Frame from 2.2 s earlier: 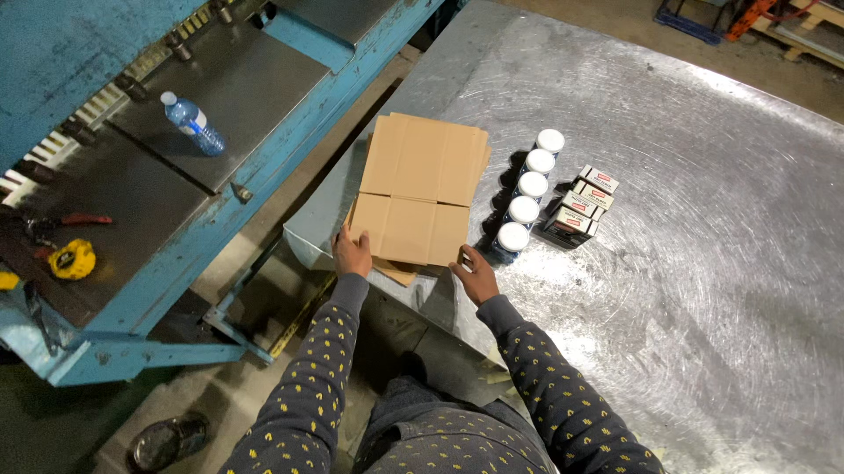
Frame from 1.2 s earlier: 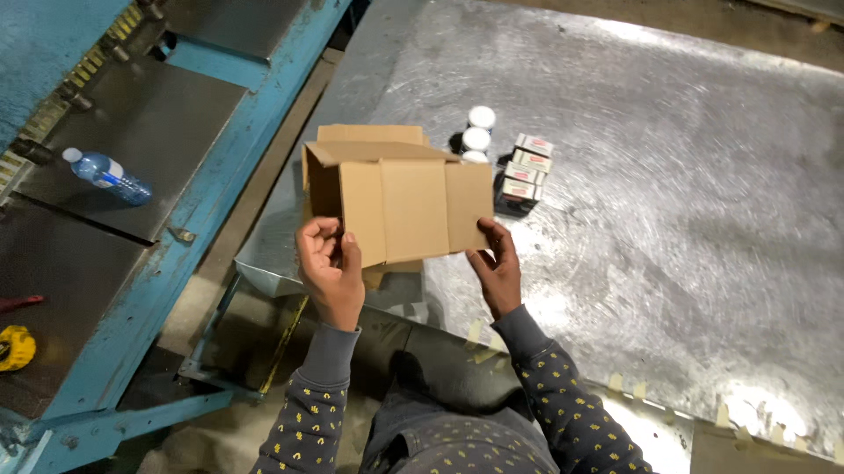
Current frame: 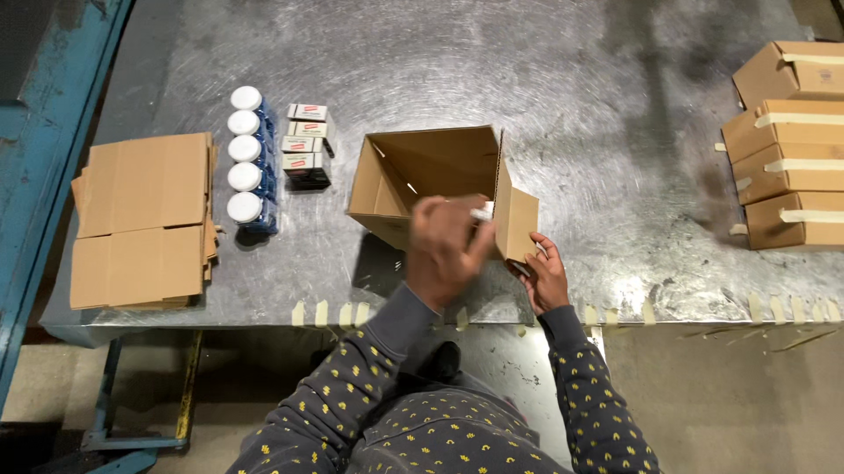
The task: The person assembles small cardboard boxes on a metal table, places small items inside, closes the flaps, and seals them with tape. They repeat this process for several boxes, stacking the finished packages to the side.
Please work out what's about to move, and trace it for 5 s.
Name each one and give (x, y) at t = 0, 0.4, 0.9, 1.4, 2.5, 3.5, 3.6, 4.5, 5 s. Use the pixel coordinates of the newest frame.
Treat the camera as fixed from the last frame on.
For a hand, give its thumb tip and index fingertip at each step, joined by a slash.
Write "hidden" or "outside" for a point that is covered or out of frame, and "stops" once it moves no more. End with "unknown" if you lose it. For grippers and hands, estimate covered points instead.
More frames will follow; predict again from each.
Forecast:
brown cardboard box: (442, 191) (472, 205) (477, 199) (473, 206) (478, 218) (481, 218) (481, 217) (475, 212) (477, 211)
masking tape strip: (462, 317) (462, 317) (462, 317) (462, 317) (462, 317) (458, 325) (459, 329) (456, 203) (448, 198)
left hand: (492, 225)/(484, 212) (420, 198)/(414, 186) (457, 219)/(453, 198) (440, 205)/(416, 155) (442, 216)/(447, 184) (440, 215)/(447, 187) (439, 214)/(446, 186) (439, 212)/(447, 183) (432, 194)/(429, 196)
right hand: (525, 255)/(533, 234) (538, 249)/(543, 234) (569, 205)/(528, 208) (516, 215)/(550, 182) (512, 303)/(518, 302) (460, 339)/(461, 333) (461, 348)/(464, 349) (482, 216)/(484, 215) (476, 207)/(482, 203)

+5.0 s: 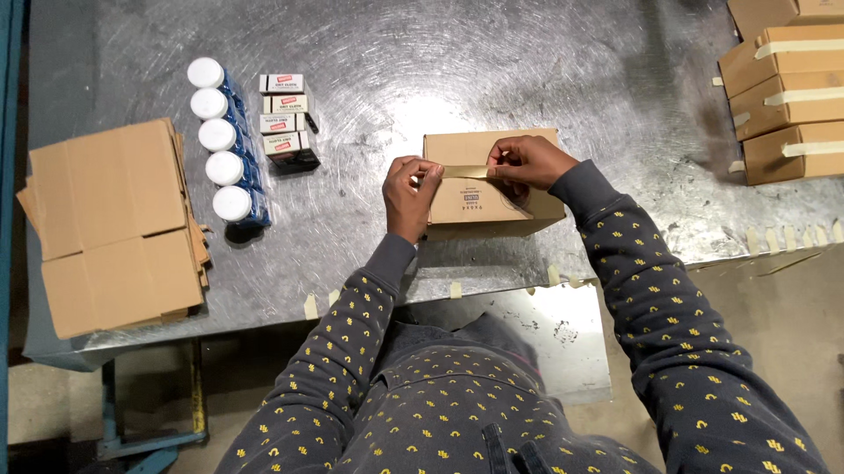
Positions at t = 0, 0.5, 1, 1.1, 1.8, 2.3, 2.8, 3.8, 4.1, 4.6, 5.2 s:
masking tape strip: (460, 171) (477, 169) (495, 174) (498, 172) (497, 169) (503, 166) (501, 169) (509, 138) (506, 160) (499, 169) (496, 168)
left hand: (441, 168)/(438, 170) (441, 170)/(435, 173) (448, 170)/(435, 176) (450, 169)/(436, 176) (453, 168)/(435, 150) (498, 200)/(494, 170) (477, 196)/(443, 157) (465, 182)/(431, 134) (465, 188)/(441, 148) (475, 187)/(475, 173) (467, 189)/(467, 176)
right hand: (490, 177)/(495, 172) (511, 172)/(512, 158) (535, 168)/(539, 168) (539, 165)/(543, 167) (535, 165)/(548, 156) (498, 200)/(500, 168) (522, 191)/(553, 159) (536, 175)/(580, 133) (532, 179)/(566, 157) (507, 190)/(510, 170) (504, 192)/(503, 174)

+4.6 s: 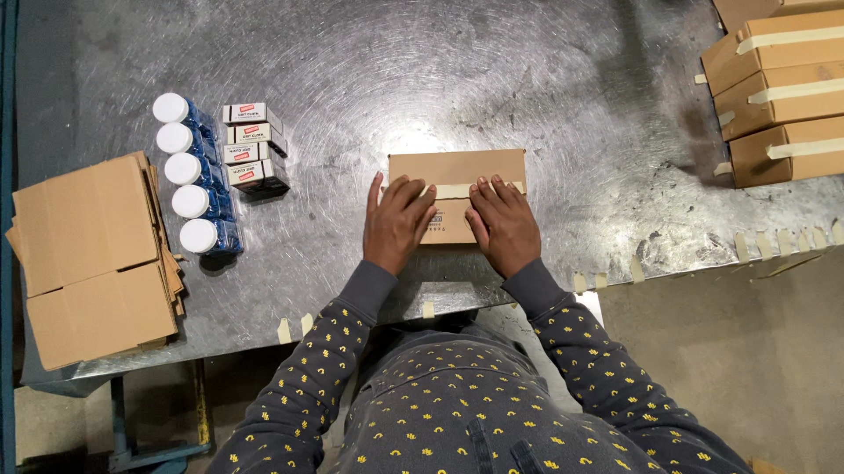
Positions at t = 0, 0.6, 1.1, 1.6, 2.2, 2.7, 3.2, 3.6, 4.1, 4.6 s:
masking tape strip: (454, 191) (451, 190) (449, 189) (453, 190) (449, 192) (453, 189) (491, 201) (504, 212) (452, 207) (452, 190)
left hand: (435, 207)/(435, 193) (426, 211)/(426, 196) (420, 209)/(420, 189) (434, 216)/(435, 196) (403, 211)/(383, 186) (402, 194)/(400, 193) (511, 246)/(509, 244) (488, 231)/(485, 225) (407, 188)/(400, 193) (398, 189)/(391, 193)
right hand: (466, 210)/(469, 189) (463, 213)/(462, 194) (452, 216)/(453, 191) (455, 218)/(451, 195) (490, 210)/(494, 187) (485, 206)/(488, 179) (490, 207)/(522, 167) (481, 206)/(516, 171) (502, 196)/(498, 195) (495, 183)/(508, 187)

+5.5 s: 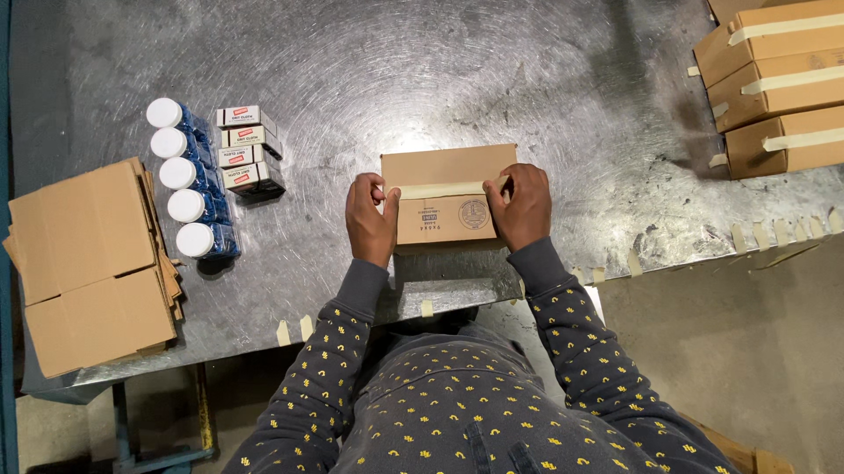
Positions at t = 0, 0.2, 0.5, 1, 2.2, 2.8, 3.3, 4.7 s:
brown cardboard box: (448, 194) (450, 195) (452, 190) (450, 195) (457, 194) (456, 170) (439, 202) (429, 206)
small grit cloth carton: (251, 182) (251, 182) (251, 182) (251, 182) (251, 182) (251, 182) (251, 182) (285, 171)
left hand: (395, 193)/(382, 187) (401, 194)/(403, 188) (452, 221)/(449, 189) (425, 219)/(406, 183) (403, 190)/(393, 174) (364, 201)/(378, 187) (368, 235)/(369, 234) (298, 192)/(248, 158)
right hand: (486, 185)/(503, 179) (494, 182)/(512, 164) (453, 215)/(448, 190) (473, 218)/(493, 187) (503, 186)/(516, 173) (554, 184)/(531, 178) (512, 217)/(509, 213) (521, 217)/(533, 205)

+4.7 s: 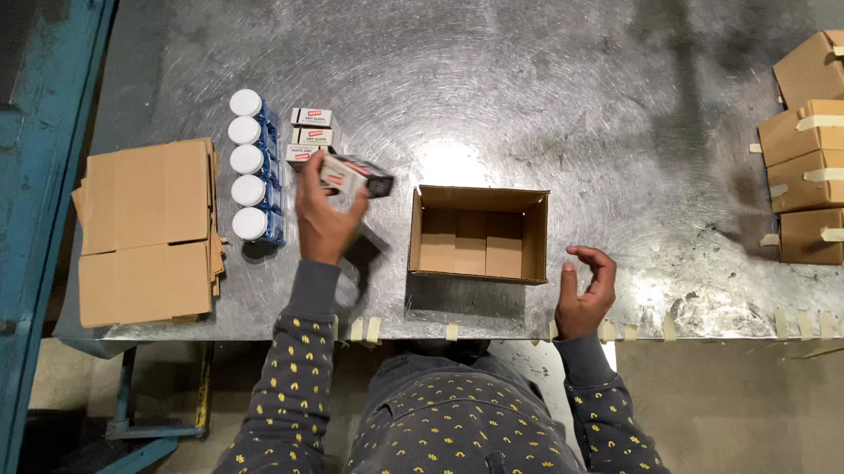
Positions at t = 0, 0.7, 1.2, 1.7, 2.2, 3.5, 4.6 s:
small grit cloth carton: (353, 176) (484, 233) (480, 230) (480, 230) (480, 230) hidden hidden
masking tape strip: (451, 332) (451, 332) (451, 332) (451, 332) (451, 332) (444, 335) (463, 226)
left hand: (359, 198)/(320, 158) (463, 261)/(466, 228) (450, 248)/(459, 228) (435, 240)/(438, 236) (441, 240)/(413, 174) (440, 230)/(445, 206) (446, 242)/(449, 212)
right hand: (567, 261)/(581, 251) (491, 243)/(506, 218) (513, 244)/(520, 211) (511, 258)/(519, 235) (509, 246)/(536, 217) (439, 346)/(442, 351) (481, 236)/(484, 240)

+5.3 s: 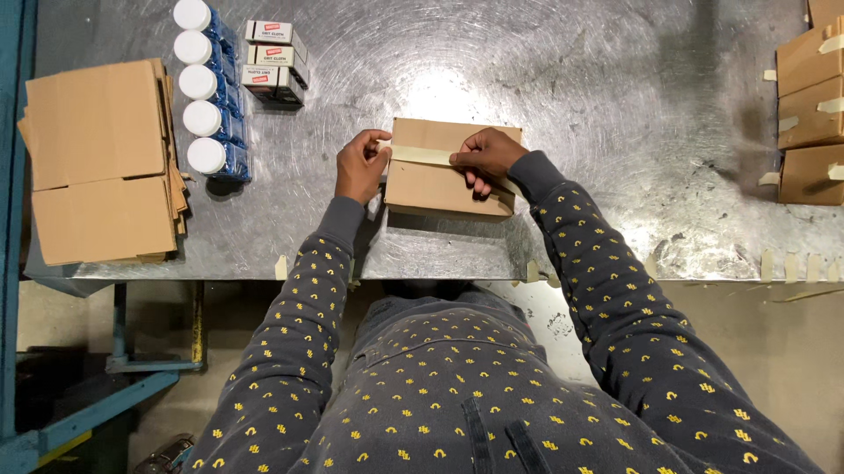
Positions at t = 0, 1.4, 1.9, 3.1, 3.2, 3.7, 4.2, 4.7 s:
brown cardboard box: (452, 169) (451, 168) (451, 170) (450, 166) (451, 166) (451, 166) (468, 172) (668, 256)
masking tape strip: (422, 155) (463, 159) (465, 164) (454, 158) (455, 158) (453, 161) (478, 172) (734, 281)
left hand: (386, 151)/(388, 138) (424, 171)/(417, 142) (427, 176)/(418, 144) (423, 183)/(409, 147) (426, 182)/(411, 146) (422, 178)/(402, 138) (420, 156)/(420, 141) (625, 237)/(612, 209)
right hand: (450, 163)/(460, 173) (503, 161)/(512, 165) (521, 163)/(522, 161) (477, 190)/(515, 161) (479, 188)/(517, 161) (490, 180)/(525, 157) (514, 203)/(536, 187) (714, 299)/(735, 288)

